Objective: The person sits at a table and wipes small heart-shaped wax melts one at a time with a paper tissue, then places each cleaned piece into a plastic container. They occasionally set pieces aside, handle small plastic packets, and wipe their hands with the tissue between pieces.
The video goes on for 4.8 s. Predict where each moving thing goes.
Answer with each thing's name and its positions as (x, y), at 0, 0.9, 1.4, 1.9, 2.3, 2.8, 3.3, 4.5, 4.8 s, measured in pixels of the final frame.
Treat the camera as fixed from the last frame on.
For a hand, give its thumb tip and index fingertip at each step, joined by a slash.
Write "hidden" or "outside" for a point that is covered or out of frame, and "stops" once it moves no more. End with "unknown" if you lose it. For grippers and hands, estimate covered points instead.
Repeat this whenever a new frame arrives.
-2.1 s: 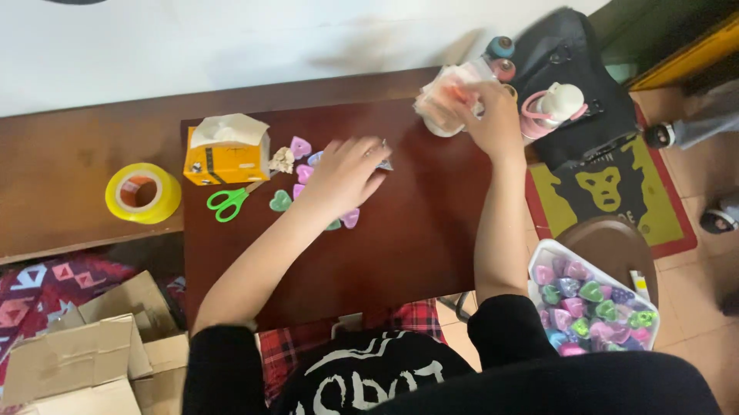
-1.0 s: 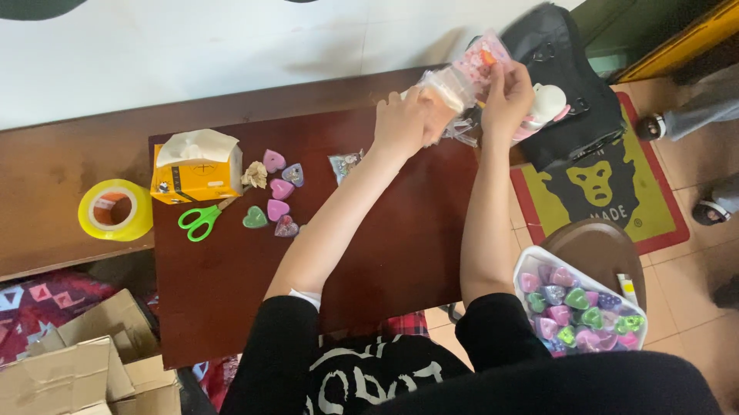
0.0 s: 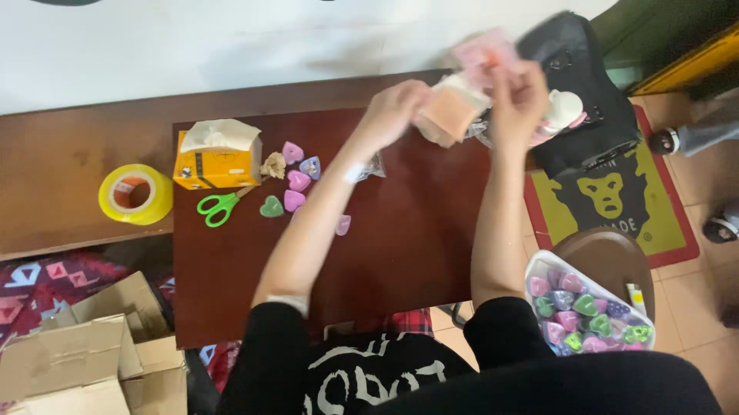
small pink plastic bag: (486, 58) (285, 209) (249, 191) (267, 206) (277, 208) (277, 213) (277, 214) (271, 224) (220, 212)
purple-blue heart: (307, 216) (307, 216) (304, 220) (319, 192) (315, 189) (313, 198) (314, 195) (301, 201) (256, 188)
left hand: (425, 94)/(425, 91) (293, 207)/(296, 193) (258, 193)/(249, 178) (274, 202)/(262, 188) (284, 205)/(275, 192) (285, 208)/(276, 194) (286, 210)/(276, 191) (283, 227)/(273, 197) (243, 210)/(233, 187)
right hand: (496, 69)/(500, 70) (302, 211)/(303, 204) (291, 240)/(286, 206) (310, 206)/(316, 176) (310, 201)/(316, 181) (309, 200)/(312, 189) (308, 207)/(304, 187) (299, 218)/(286, 192) (277, 194)/(263, 176)

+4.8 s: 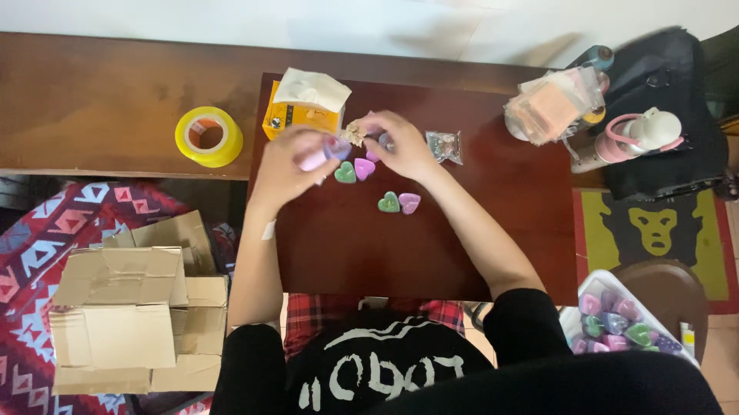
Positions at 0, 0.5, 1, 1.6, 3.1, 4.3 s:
small pink plastic bag: (314, 161) (313, 155) (303, 127) (313, 137) (404, 178) hidden
yellow tissue pack: (305, 107) (305, 107) (305, 107) (275, 105) (319, 101) (319, 101)
white tissue sheet: (312, 89) (312, 89) (312, 89) (297, 78) (479, 141) (417, 144)
purple-blue heart: (336, 148) (325, 128) (288, 108) (311, 112) (413, 161) (404, 152)
left hand: (337, 163)/(330, 140) (326, 143)/(309, 127) (282, 120)/(283, 101) (303, 121)/(304, 108) (412, 173)/(409, 153) (403, 165)/(397, 146)
right hand: (361, 155)/(354, 135) (352, 127)/(353, 120) (323, 92)/(332, 75) (316, 59)/(326, 59) (486, 111)/(474, 114) (430, 126)/(426, 125)

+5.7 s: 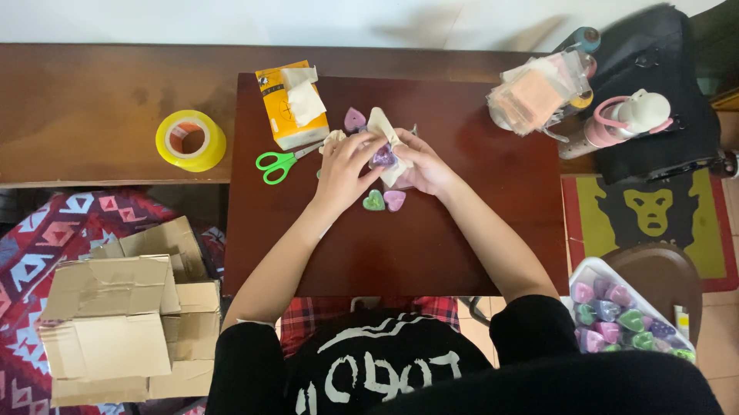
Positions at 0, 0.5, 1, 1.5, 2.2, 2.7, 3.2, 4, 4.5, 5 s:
white tissue sheet: (386, 141) (391, 145) (418, 107) (439, 104) (379, 149) (388, 155) (397, 159) (417, 123) (407, 122) (386, 143)
purple-blue heart: (383, 156) (390, 159) (392, 165) (391, 177) stops
green heart: (323, 171) (323, 171) (323, 171) (333, 173) (379, 164) (379, 166) (375, 162) (369, 174) stops
green heart: (373, 201) (373, 201) (373, 201) (373, 201) (373, 201) (373, 201) (373, 201) (373, 201) (373, 205) (380, 165)
left hand: (384, 172)/(384, 142) (388, 173)/(386, 142) (391, 178)/(390, 149) (344, 184)/(328, 155) (390, 179)/(379, 145) (380, 181)/(381, 151) (380, 175)/(378, 147) (362, 187)/(372, 152) (375, 213)/(368, 177) (387, 180)/(379, 149)
right hand: (397, 148)/(385, 134) (397, 144)/(382, 135) (426, 109)/(427, 99) (451, 100)/(448, 92) (393, 149)/(381, 138) (389, 172)/(381, 147) (396, 162)/(390, 147) (425, 120)/(417, 115) (431, 108)/(410, 107) (394, 152)/(378, 138)

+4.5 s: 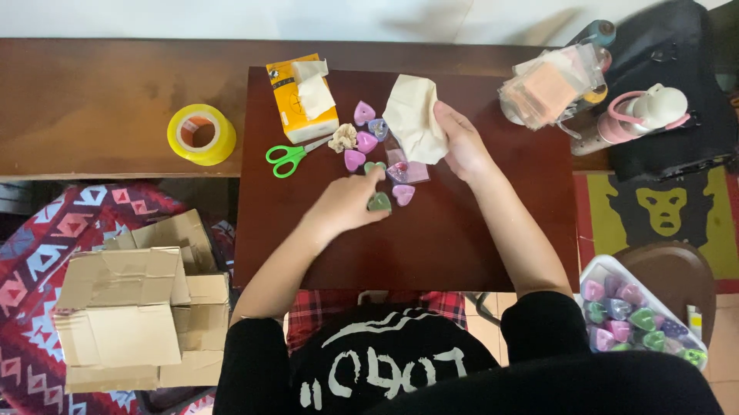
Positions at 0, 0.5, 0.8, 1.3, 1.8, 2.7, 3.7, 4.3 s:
white tissue sheet: (415, 119) (394, 140) (393, 140) (395, 155) (423, 116) (413, 120) (398, 141) (392, 159)
green heart: (379, 202) (386, 161) (385, 162) (381, 162) (366, 182) hidden hidden hidden
light pink heart: (403, 194) (403, 194) (403, 194) (403, 194) (403, 194) (403, 197) (386, 148) (369, 158)
left hand: (382, 210)/(375, 174) (394, 177)/(386, 146) (392, 173)/(387, 147) (392, 181)/(384, 149) (376, 190)/(365, 169) (404, 212)/(393, 182) (388, 161)/(376, 134) (382, 168)/(372, 141)
right hand: (440, 105)/(418, 104) (401, 149)/(386, 135) (398, 147)/(386, 136) (396, 160)/(381, 139) (420, 129)/(416, 120) (417, 124)/(408, 117) (406, 138)/(385, 133) (394, 150)/(380, 125)

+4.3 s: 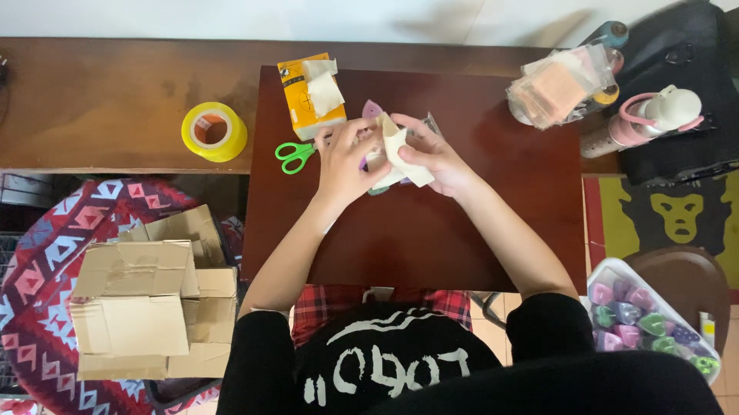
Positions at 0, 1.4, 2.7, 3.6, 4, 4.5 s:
white tissue sheet: (400, 156) (425, 139) (407, 151) (399, 176) (398, 174) (423, 139)
light pink heart: (376, 154) (399, 165) (402, 195) stops
bright pink heart: hidden hidden (377, 149) hidden hidden (349, 156)
left hand: (390, 165)/(380, 137) (400, 174)/(396, 147) (387, 167)/(378, 135) (388, 170)/(380, 144) (388, 170)/(381, 149) (358, 171)/(353, 146)
right hand: (402, 147)/(388, 122) (424, 135)/(418, 122) (410, 142)/(396, 132) (400, 162)/(384, 139) (394, 165)/(388, 142) (434, 124)/(428, 123)

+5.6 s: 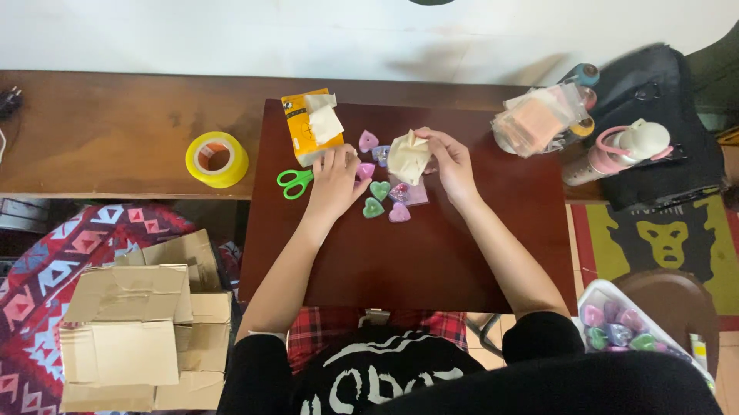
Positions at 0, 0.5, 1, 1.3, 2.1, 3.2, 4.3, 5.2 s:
white tissue sheet: (409, 157) (395, 158) (393, 170) (413, 156) (430, 143) (406, 158) (411, 164) (424, 146)
bright pink heart: (365, 171) (386, 170) (376, 165) (380, 168) (370, 173) stops
left hand: (369, 180)/(358, 163) (388, 181)/(379, 160) (390, 185)/(377, 158) (384, 179)/(373, 160) (378, 181)/(375, 153) (397, 179)/(382, 145) (388, 174)/(379, 143) (369, 137)/(370, 130)
right hand: (434, 139)/(418, 134) (400, 164)/(381, 157) (396, 172)/(388, 159) (416, 155)/(412, 142) (435, 135)/(428, 126) (401, 170)/(394, 149) (415, 163)/(406, 145) (428, 145)/(423, 131)

